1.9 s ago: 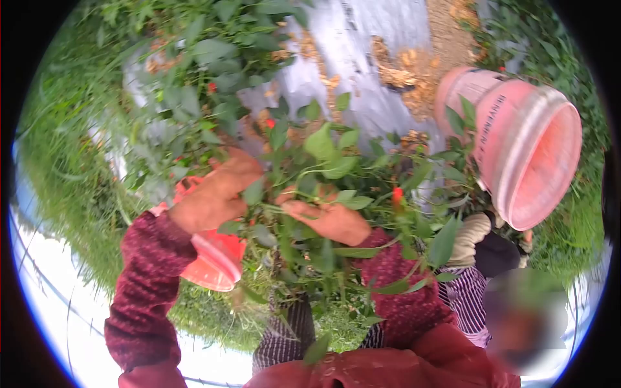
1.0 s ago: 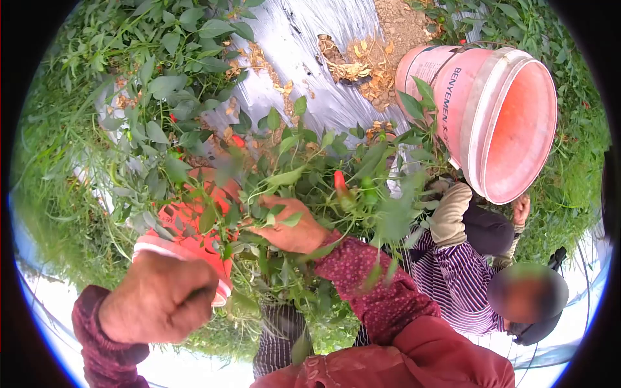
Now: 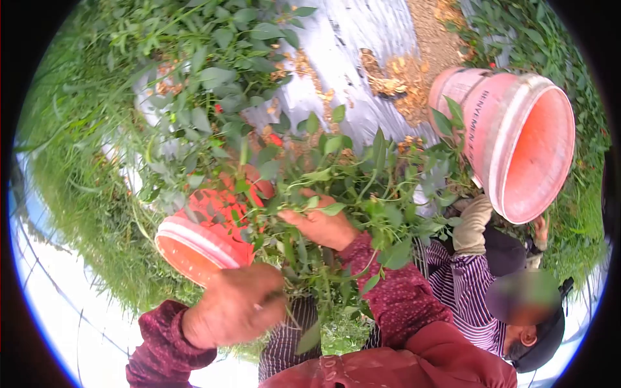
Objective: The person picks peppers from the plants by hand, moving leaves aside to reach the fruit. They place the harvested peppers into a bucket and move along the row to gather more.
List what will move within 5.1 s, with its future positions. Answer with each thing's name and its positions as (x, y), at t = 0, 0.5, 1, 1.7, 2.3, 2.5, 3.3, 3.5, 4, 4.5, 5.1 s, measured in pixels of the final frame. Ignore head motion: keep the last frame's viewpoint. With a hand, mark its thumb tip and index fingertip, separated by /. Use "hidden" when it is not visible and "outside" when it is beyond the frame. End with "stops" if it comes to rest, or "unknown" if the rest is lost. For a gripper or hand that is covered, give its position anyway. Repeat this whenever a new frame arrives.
orange-pink plastic bucket with white rim: (213, 231) (213, 231) (218, 239) (204, 283) (203, 326) (191, 308) (101, 220) (82, 174) (110, 92) (104, 95) (105, 96)
left hand: (277, 302)/(272, 298) (196, 284)/(193, 277) (228, 281)/(232, 275) (210, 327)/(214, 320) (211, 361)/(213, 351) (193, 341)/(193, 331) (98, 273)/(98, 262) (71, 236)/(71, 225) (89, 143)/(92, 139) (85, 145)/(92, 143) (121, 148)/(130, 144)
right hand: (282, 220)/(288, 212) (313, 222)/(303, 205) (330, 268)/(337, 227) (325, 326)/(338, 296) (425, 349)/(427, 335) (377, 351)/(381, 333) (161, 318)/(160, 304) (200, 295)/(203, 283) (207, 243)/(211, 233) (163, 129)/(166, 112) (210, 139)/(218, 128)

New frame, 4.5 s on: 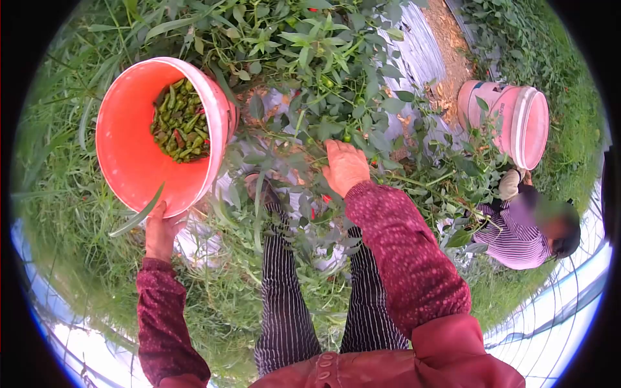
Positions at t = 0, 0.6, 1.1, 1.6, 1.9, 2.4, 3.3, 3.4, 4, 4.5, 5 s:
glossy green pepper: hidden (388, 160) (387, 174) hidden hidden hidden hidden hidden hidden hidden hidden
left hand: (162, 202)/(169, 198) (281, 190)/(286, 185) (376, 183)/(375, 169) (416, 225)/(405, 222) (372, 204)/(376, 198) (387, 186)/(383, 177) (329, 228)/(329, 217) (334, 234)/(332, 216) (313, 224)/(320, 214) (331, 237)/(337, 224) (347, 261)/(341, 257)
right hand: (331, 163)/(330, 146) (395, 167)/(394, 157) (395, 179)/(397, 169) (394, 190)/(395, 182) (411, 183)/(410, 182) (405, 176)/(400, 169) (368, 220)/(368, 211) (349, 227)/(352, 218) (349, 185)/(350, 186) (350, 181)/(351, 184) (340, 189)/(340, 189)

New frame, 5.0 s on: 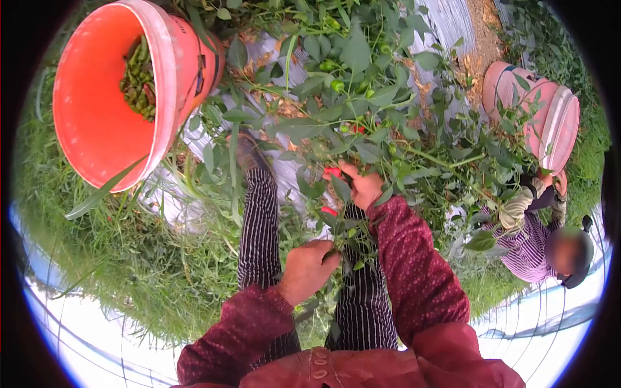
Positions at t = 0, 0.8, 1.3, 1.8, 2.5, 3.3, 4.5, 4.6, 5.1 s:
left hand: (336, 256)/(329, 249) (284, 251)/(292, 236) (272, 232)/(279, 224) (281, 146)/(283, 143) (289, 180)/(291, 177) (216, 202)/(223, 187) (238, 193)/(248, 177) (265, 164)/(269, 154) (313, 160)/(310, 156)
right hand: (338, 161)/(337, 160) (321, 207)/(327, 197) (308, 122)/(314, 116) (304, 161)/(306, 147) (308, 166)/(304, 156) (279, 204)/(278, 198) (307, 245)/(300, 234) (298, 246)/(295, 238) (321, 247)/(313, 234)

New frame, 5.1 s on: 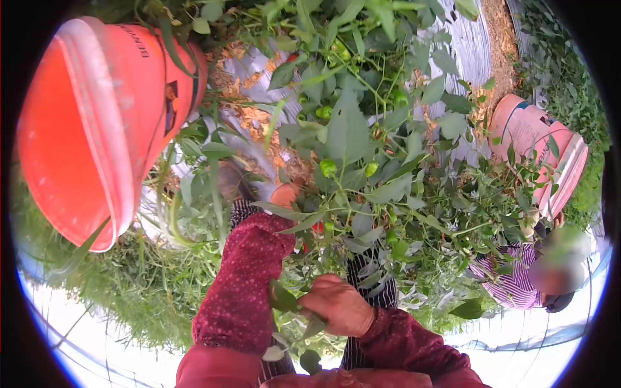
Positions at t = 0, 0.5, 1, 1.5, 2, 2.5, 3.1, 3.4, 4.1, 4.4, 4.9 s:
left hand: (303, 196)/(300, 191) (290, 166)/(297, 158) (357, 260)/(360, 243) (308, 276)/(310, 259) (362, 178)/(376, 166) (385, 231)/(401, 214) (355, 225)/(359, 201) (355, 201)/(365, 184) (359, 215)/(358, 195) (351, 261)/(348, 233) (247, 263)/(265, 225)
right hand: (311, 316)/(303, 306) (439, 178)/(431, 163) (373, 165)/(362, 148) (402, 234)/(398, 218) (402, 213)/(392, 198) (422, 194)/(403, 184) (410, 181)/(399, 167) (419, 177)/(399, 167) (382, 184)/(375, 170) (360, 194)/(360, 170) (320, 229)/(329, 186)

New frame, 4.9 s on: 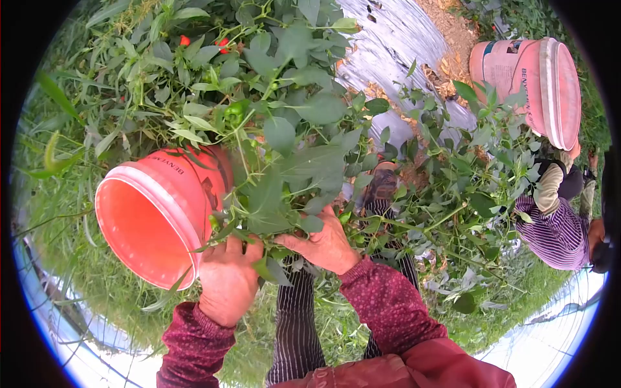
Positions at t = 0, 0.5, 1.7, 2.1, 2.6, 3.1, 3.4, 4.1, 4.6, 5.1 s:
small light green pepper: hidden hidden hidden (250, 286) (250, 286) (298, 327) hidden hidden hidden hidden
left hand: (248, 260)/(249, 241) (172, 258)/(163, 251) (248, 269)/(247, 261) (288, 315)/(288, 305) (242, 306)/(244, 299) (291, 337)/(292, 316) (291, 341)/(290, 330) (253, 306)/(260, 285) (307, 332)/(307, 321) (286, 292)/(287, 291)
right hand: (281, 239)/(278, 216) (277, 268)/(275, 246) (292, 291)/(291, 286) (323, 293)/(303, 270) (346, 306)/(329, 285) (345, 307)/(333, 283) (343, 306)/(332, 285) (361, 291)/(347, 272) (369, 283)/(348, 272) (366, 311)/(352, 301)

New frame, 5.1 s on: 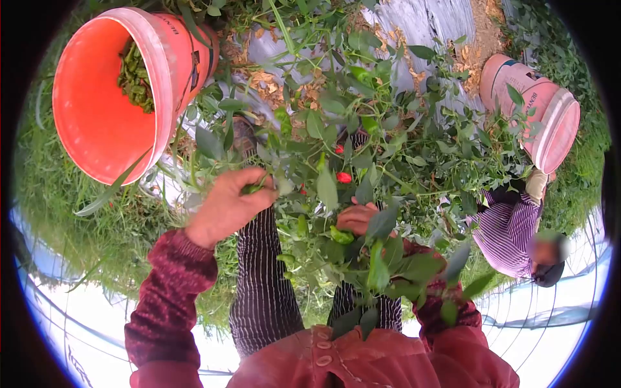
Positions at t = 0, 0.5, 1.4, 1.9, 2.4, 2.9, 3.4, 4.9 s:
slender green pepper: hidden hidden (315, 166) (315, 166) (315, 166) (313, 174) (326, 227) hidden
left hand: (275, 197)/(275, 196) (304, 216)/(304, 202) (282, 189)/(285, 180) (304, 232)/(317, 219) (253, 199)/(248, 193) (309, 185)/(298, 178) (320, 241)/(321, 225) (299, 126)/(295, 122)
right hand: (350, 240)/(337, 226) (346, 252)/(334, 216) (361, 230)/(352, 202) (373, 201)/(353, 204) (354, 206)/(348, 219) (331, 214)/(329, 222) (349, 204)/(338, 208) (325, 225)/(314, 208)

